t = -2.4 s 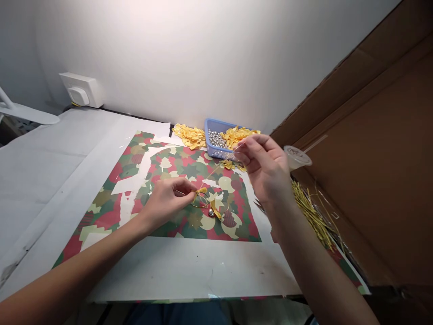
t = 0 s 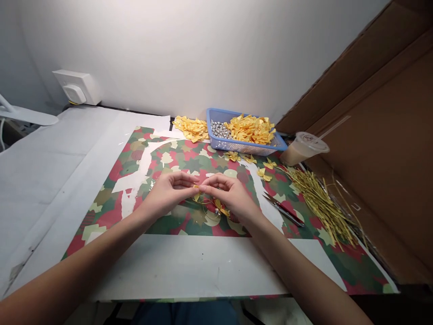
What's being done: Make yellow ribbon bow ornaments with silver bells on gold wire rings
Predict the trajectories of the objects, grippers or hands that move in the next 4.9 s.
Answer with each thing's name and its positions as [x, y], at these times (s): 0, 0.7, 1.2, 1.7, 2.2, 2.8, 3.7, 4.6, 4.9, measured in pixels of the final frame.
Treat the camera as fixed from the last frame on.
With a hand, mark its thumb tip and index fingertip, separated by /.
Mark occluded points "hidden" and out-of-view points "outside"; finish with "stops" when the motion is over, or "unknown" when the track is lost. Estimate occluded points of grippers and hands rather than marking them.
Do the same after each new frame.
yellow bow ornament with bell on gold ring: [197, 191] [200, 185] [197, 177] [195, 180] [201, 189] [205, 198] [201, 195] stops
needle with yellow thread: [199, 187] [207, 176] [197, 182] [197, 183] [212, 181] [212, 180] [200, 194] [214, 181] [214, 202]
left hand: [205, 188]/[200, 185] [201, 184]/[197, 177] [199, 177]/[190, 172] [198, 179]/[192, 175] [201, 187]/[195, 180] [201, 198]/[186, 192] [201, 197]/[187, 194] [201, 197]/[185, 192] [200, 193]/[181, 187]
right hand: [199, 187]/[202, 190] [208, 176]/[206, 177] [198, 191]/[195, 189] [200, 188]/[201, 194] [219, 175]/[217, 184] [215, 177]/[221, 185] [206, 201]/[208, 210] [217, 182]/[219, 188] [218, 200]/[221, 208]

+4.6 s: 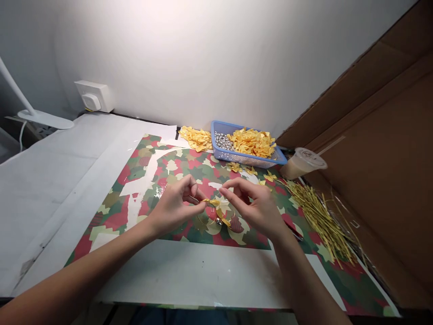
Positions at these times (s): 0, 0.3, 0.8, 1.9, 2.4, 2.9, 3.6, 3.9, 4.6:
yellow bow ornament with bell on gold ring: [209, 203] [207, 202] [207, 204] [209, 212] stops
needle with yellow thread: [219, 190] [218, 210] [223, 207] [211, 201] [227, 208] [220, 207] [213, 203] stops
left hand: [206, 204]/[191, 198] [205, 201]/[188, 194] [205, 204]/[189, 196] [211, 211]/[196, 201] [208, 213]/[194, 200] [209, 215]/[194, 202] stops
right hand: [222, 190]/[223, 197] [222, 208]/[224, 216] [229, 204]/[228, 212] [210, 198]/[215, 203] [227, 209]/[232, 214] [222, 204]/[226, 210] [217, 200]/[219, 205] [214, 202]/[217, 207] [212, 202]/[219, 205]

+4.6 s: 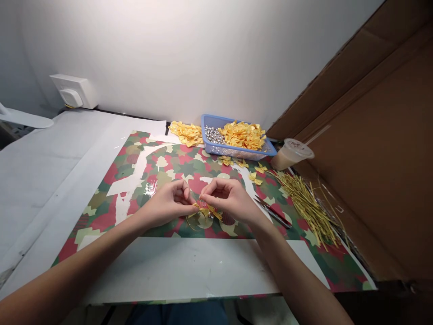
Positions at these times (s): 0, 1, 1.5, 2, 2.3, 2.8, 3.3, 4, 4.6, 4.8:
yellow bow ornament with bell on gold ring: [200, 211] [201, 205] [200, 204] [200, 203] [199, 203] [201, 208] [200, 200] [199, 206] [205, 204] [202, 197]
left hand: [201, 210]/[184, 201] [201, 200]/[188, 197] [201, 198]/[189, 194] [202, 199]/[189, 195] [201, 202]/[188, 193] [200, 209]/[185, 196] [199, 201]/[180, 191] [197, 206]/[184, 197] [200, 204]/[180, 200] [199, 199]/[179, 196]
right hand: [200, 198]/[208, 201] [200, 195]/[208, 199] [201, 193]/[208, 196] [200, 193]/[207, 196] [199, 194]/[205, 198] [200, 190]/[206, 195] [204, 191]/[210, 196] [207, 197]/[208, 205] [206, 193]/[208, 199] [209, 191]/[211, 198]

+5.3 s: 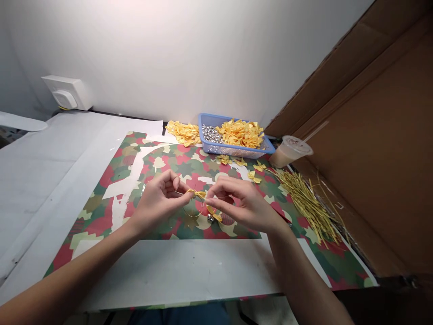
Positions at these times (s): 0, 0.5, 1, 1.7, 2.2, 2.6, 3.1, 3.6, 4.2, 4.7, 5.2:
yellow bow ornament with bell on gold ring: [196, 195] [194, 190] [196, 192] [200, 198] [201, 201] [201, 199] [197, 198] [197, 197] [194, 195] [186, 188] [172, 172]
needle with yellow thread: [204, 201] [192, 208] [210, 178] [198, 191] [205, 184] [209, 179] [203, 184] [201, 183] [235, 163] [262, 152] [258, 154]
left hand: [194, 194]/[174, 192] [190, 190]/[172, 189] [194, 192]/[175, 191] [200, 197]/[202, 196] [201, 200]/[201, 198] [199, 198]/[199, 197] [197, 194]/[197, 192] [197, 193]/[198, 191] [194, 191]/[194, 190] [187, 183]/[185, 183] [175, 169]/[170, 169]
right hand: [206, 200]/[210, 206] [195, 220]/[197, 223] [211, 179]/[211, 183] [200, 187]/[201, 192] [206, 179]/[209, 185] [210, 176]/[213, 181] [205, 179]/[207, 186] [204, 181]/[205, 187] [240, 158]/[239, 162] [268, 147]/[266, 153] [265, 147]/[264, 154]

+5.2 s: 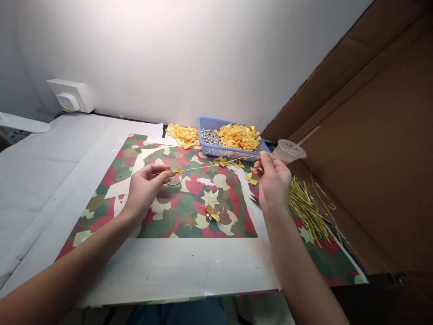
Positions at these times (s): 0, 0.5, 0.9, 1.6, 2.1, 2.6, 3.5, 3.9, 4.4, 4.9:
yellow bow ornament with bell on gold ring: [173, 173] [172, 170] [182, 180] [182, 183] [184, 185] [182, 180] [183, 189] [172, 188] stops
needle with yellow thread: [254, 156] [258, 158] [269, 154] [279, 171] [262, 165] [202, 245] [212, 248] stops
left hand: [176, 170]/[170, 170] [172, 166]/[168, 167] [184, 176]/[181, 175] [183, 179]/[180, 180] [186, 181]/[181, 180] [182, 177]/[176, 177] [181, 190]/[186, 185] [203, 211]/[210, 203] [210, 202]/[210, 204] [208, 200]/[215, 203]
right hand: [261, 150]/[260, 157] [265, 148]/[264, 157] [280, 147]/[276, 159] [288, 153]/[280, 171] [271, 152]/[268, 161] [213, 231]/[213, 239] [213, 207]/[211, 211] [222, 200]/[219, 204] [231, 207]/[230, 205] [236, 209]/[229, 204]

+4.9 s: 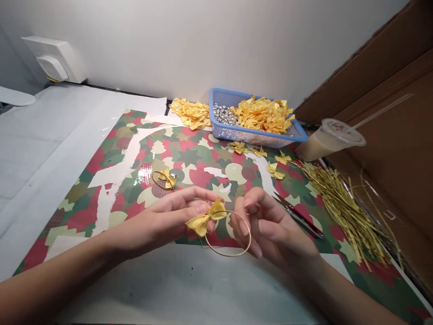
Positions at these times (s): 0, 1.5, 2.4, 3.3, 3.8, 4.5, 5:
yellow bow ornament with bell on gold ring: [165, 179] [165, 179] [165, 179] [161, 190] [166, 188] stops
yellow bow ornament with bell on gold ring: [211, 219] [222, 224] [233, 182] [224, 203] stops
needle with yellow thread: [201, 242] [201, 242] [201, 242] [178, 198] [175, 173] [173, 168] [171, 169]
left hand: [212, 203]/[223, 206] [217, 228]/[213, 232] [161, 153]/[161, 158] [161, 179]/[159, 186] [159, 186]/[166, 184] [166, 189]/[172, 183] [168, 188]/[171, 184]
right hand: [258, 225]/[247, 214] [234, 221]/[241, 228] [244, 179]/[244, 182] [182, 194]/[186, 202] [179, 163]/[193, 170] [184, 164]/[192, 172] [182, 164]/[190, 172]

